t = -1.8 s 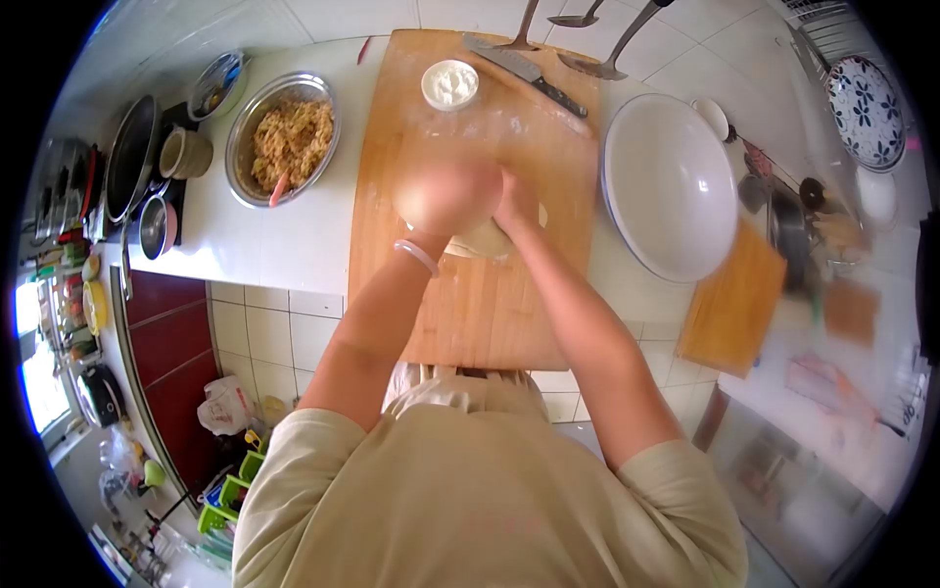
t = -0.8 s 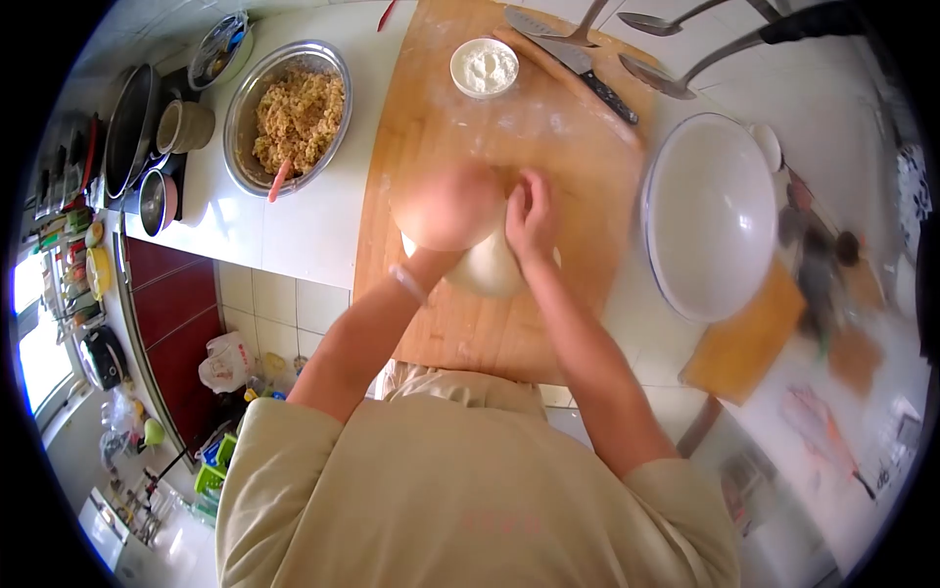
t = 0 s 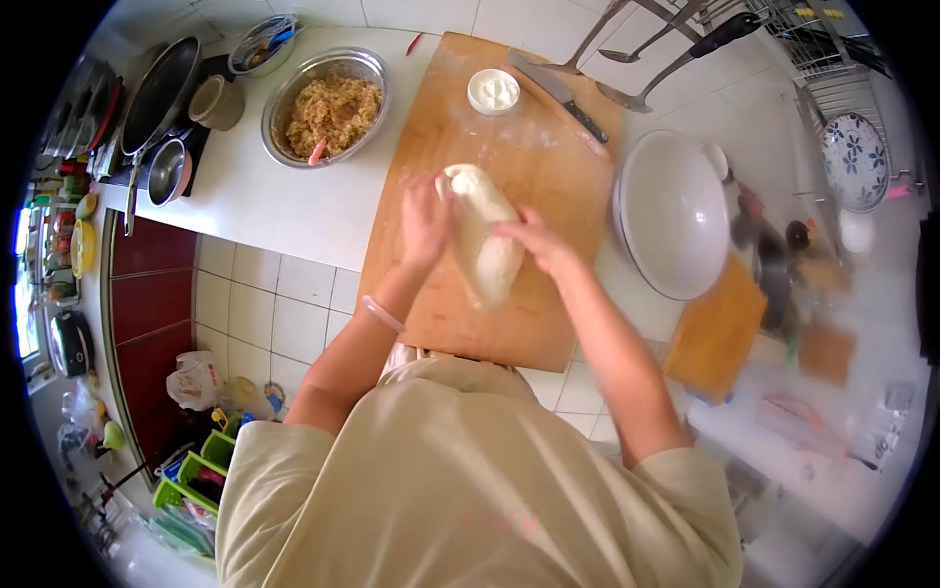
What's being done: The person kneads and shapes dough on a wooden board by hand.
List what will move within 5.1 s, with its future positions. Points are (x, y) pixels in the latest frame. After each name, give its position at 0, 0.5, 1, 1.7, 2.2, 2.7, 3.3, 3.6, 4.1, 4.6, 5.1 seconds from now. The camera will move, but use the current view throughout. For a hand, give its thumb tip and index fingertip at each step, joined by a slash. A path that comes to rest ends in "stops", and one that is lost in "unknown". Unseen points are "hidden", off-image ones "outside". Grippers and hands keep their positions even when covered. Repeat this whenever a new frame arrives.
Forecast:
lump of pale dough: (482, 235) (475, 231) (467, 260) (485, 229) (485, 269) (492, 225) (498, 260) (516, 231) (502, 231) (505, 239) (502, 228)
left hand: (450, 194)/(436, 172) (500, 201)/(497, 175) (484, 180)/(468, 169) (492, 203)/(475, 177) (478, 265)/(473, 239) (502, 201)/(493, 181) (493, 268)/(482, 234) (520, 236)/(512, 205) (508, 179)/(506, 170) (501, 247)/(497, 217) (493, 152)/(499, 140)
right hand: (489, 227)/(489, 208) (500, 202)/(510, 184) (496, 215)/(490, 206) (502, 196)/(507, 187) (486, 272)/(485, 243) (510, 202)/(512, 183) (504, 275)/(505, 251) (524, 241)/(533, 215) (540, 206)/(538, 194) (504, 252)/(505, 224) (529, 219)/(539, 201)

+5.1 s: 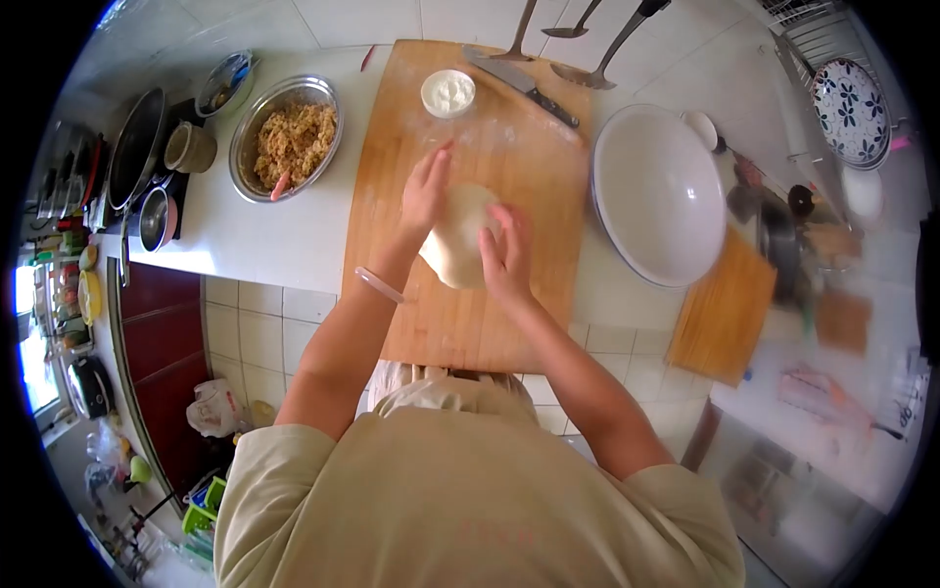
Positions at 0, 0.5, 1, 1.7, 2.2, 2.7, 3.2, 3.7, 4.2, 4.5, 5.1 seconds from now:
lump of pale dough: (461, 237) (460, 262) (464, 228) (466, 240) (461, 245) (456, 252) (460, 226) (462, 262) (466, 220) (455, 253) (465, 221)
left hand: (441, 159)/(451, 144) (460, 272)/(454, 242) (464, 156)/(462, 156) (472, 240)/(462, 208) (446, 157)/(458, 155) (447, 256)/(442, 226) (451, 138)/(454, 148) (475, 270)/(468, 246) (501, 159)/(487, 163) (482, 208)/(475, 206) (481, 196)/(480, 182)
right hand: (484, 225)/(495, 204) (465, 276)/(469, 245) (483, 191)/(491, 187) (476, 247)/(480, 218) (494, 216)/(492, 203) (451, 275)/(446, 249) (486, 185)/(488, 177) (480, 271)/(478, 244) (509, 171)/(505, 170) (487, 220)/(480, 220) (489, 204)/(489, 187)

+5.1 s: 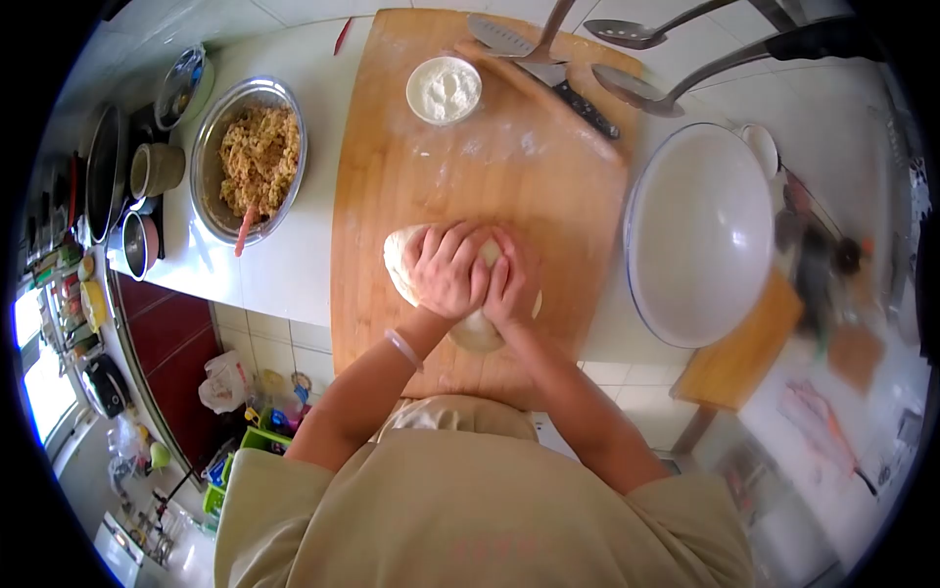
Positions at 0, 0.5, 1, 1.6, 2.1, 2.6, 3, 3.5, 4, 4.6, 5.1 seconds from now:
lump of pale dough: (463, 284) (452, 306) (476, 359) (506, 254) (464, 342) (490, 269) (470, 309) (478, 298) (488, 242) (467, 323) (482, 253)
left hand: (484, 254)/(484, 233) (422, 206)/(411, 200) (473, 369)/(472, 339) (513, 185)/(498, 166) (480, 337)/(480, 318) (521, 201)/(515, 198) (506, 254)/(490, 251) (496, 311)/(485, 275) (521, 185)/(508, 177) (464, 343)/(460, 304) (512, 199)/(499, 193)
right hand: (494, 257)/(496, 230) (461, 281)/(479, 265) (495, 369)/(507, 329) (547, 198)/(542, 209) (490, 351)/(490, 323) (534, 215)/(531, 197) (534, 264)/(537, 242) (494, 317)/(491, 275) (533, 188)/(538, 170) (475, 347)/(476, 312) (522, 208)/(520, 197)

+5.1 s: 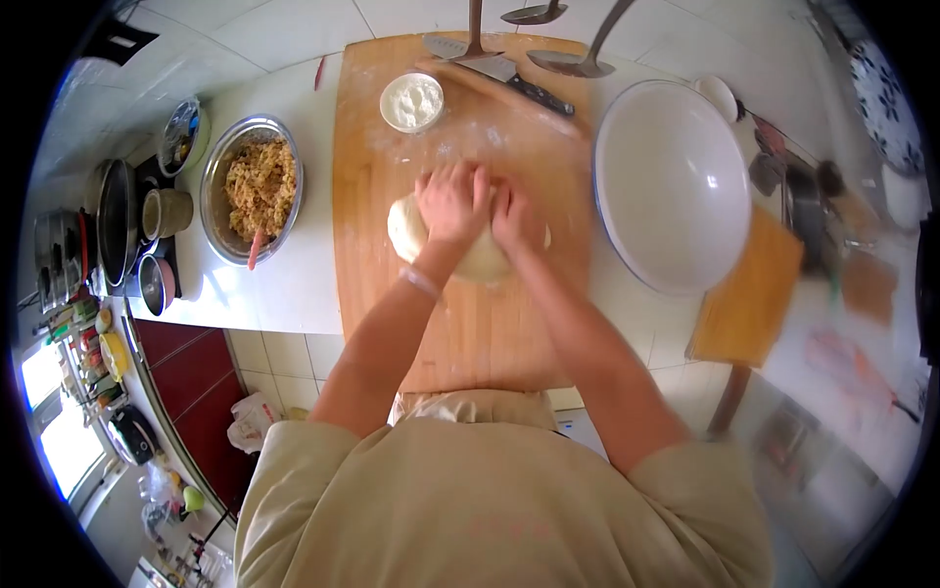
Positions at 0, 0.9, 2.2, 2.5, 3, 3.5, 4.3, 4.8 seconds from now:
lump of pale dough: (467, 235) (442, 290) (431, 312) (426, 272) (434, 318) (438, 281) (443, 312) (447, 263)
left hand: (485, 181)/(474, 181) (440, 279)/(432, 252) (445, 275)/(430, 241) (429, 220)/(419, 194) (431, 228)/(425, 225) (461, 279)/(449, 249) (462, 277)/(453, 262) (472, 256)/(465, 232)
right hand: (495, 188)/(492, 181) (448, 294)/(446, 259) (427, 286)/(436, 244) (417, 221)/(424, 187) (452, 233)/(438, 229) (444, 284)/(437, 250) (453, 263)/(455, 240) (459, 263)/(453, 225)

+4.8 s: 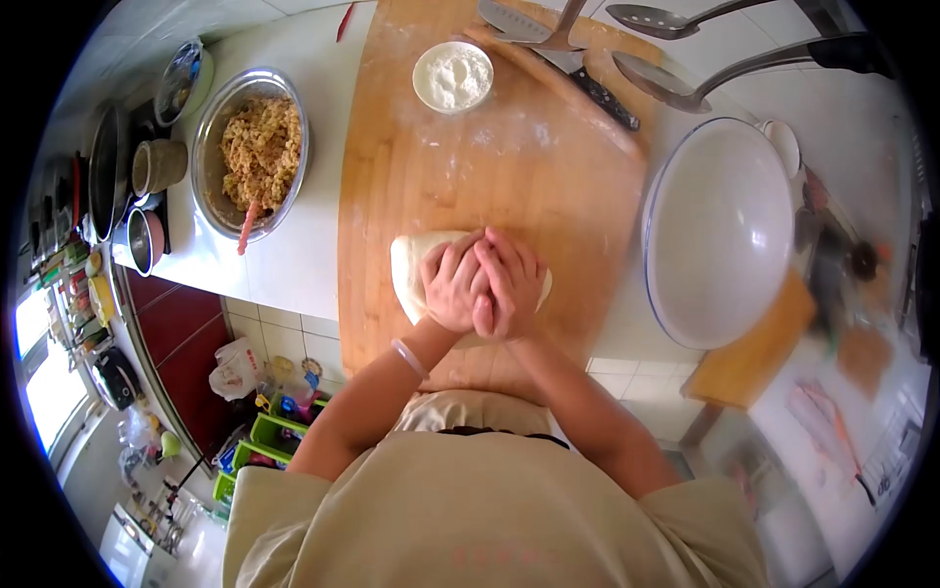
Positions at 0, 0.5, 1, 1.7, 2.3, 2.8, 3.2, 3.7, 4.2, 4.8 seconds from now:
lump of pale dough: (468, 285) (463, 293) (460, 337) (475, 270) (459, 339) (468, 253) (447, 263) (456, 334) (454, 277) (470, 345)
left hand: (498, 281)/(494, 249) (493, 221)/(475, 220) (458, 355)/(452, 319) (479, 207)/(465, 205) (449, 342)/(440, 302) (447, 147)/(453, 148) (324, 241)/(340, 229) (478, 303)/(468, 265) (473, 209)/(462, 179) (489, 352)/(482, 318)
right hand: (483, 291)/(483, 244) (495, 231)/(526, 189) (465, 359)/(464, 324) (490, 223)/(491, 223) (467, 350)/(465, 315) (509, 185)/(523, 167) (459, 282)/(444, 228) (457, 296)/(479, 254) (459, 184)/(473, 171) (474, 354)/(472, 324)

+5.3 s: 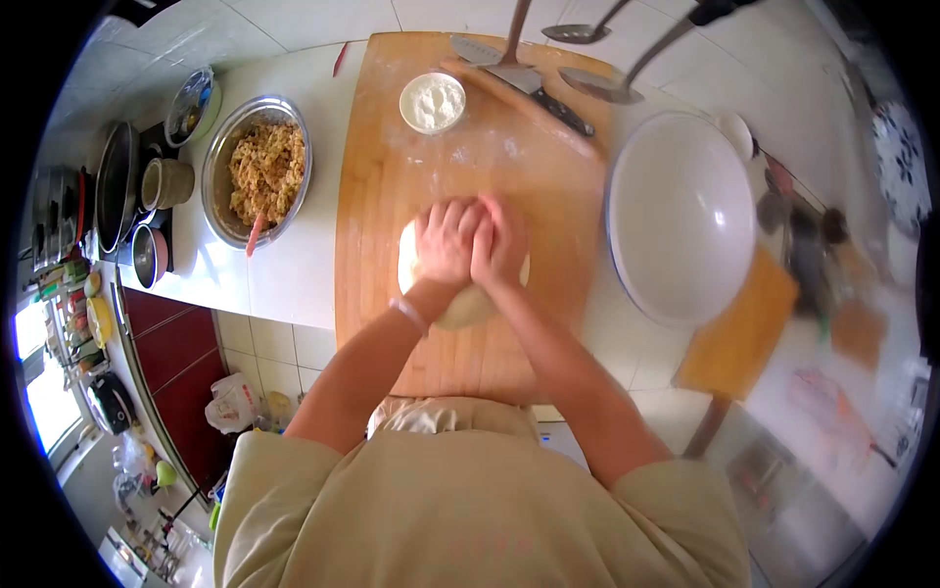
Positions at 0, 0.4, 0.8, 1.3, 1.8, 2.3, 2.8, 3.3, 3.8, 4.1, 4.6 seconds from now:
lump of pale dough: (464, 268) (453, 316) (462, 309) (461, 265) (453, 348) (460, 291) (439, 330) (443, 337) (461, 268) (448, 278) (443, 317)
left hand: (486, 225)/(483, 206) (472, 239)/(464, 230) (476, 334)/(465, 299) (502, 220)/(491, 198) (456, 335)/(449, 309) (470, 280)/(465, 250) (446, 266)/(439, 263) (441, 341)/(433, 306) (435, 176)/(442, 173) (333, 251)/(346, 243) (461, 286)/(448, 246)
right hand: (483, 222)/(485, 194) (488, 251)/(490, 230) (466, 342)/(463, 306) (492, 221)/(499, 190) (461, 343)/(462, 317) (481, 286)/(476, 254) (467, 313)/(465, 303) (455, 348)/(450, 316) (488, 213)/(496, 202) (447, 311)/(423, 267) (452, 287)/(465, 255)

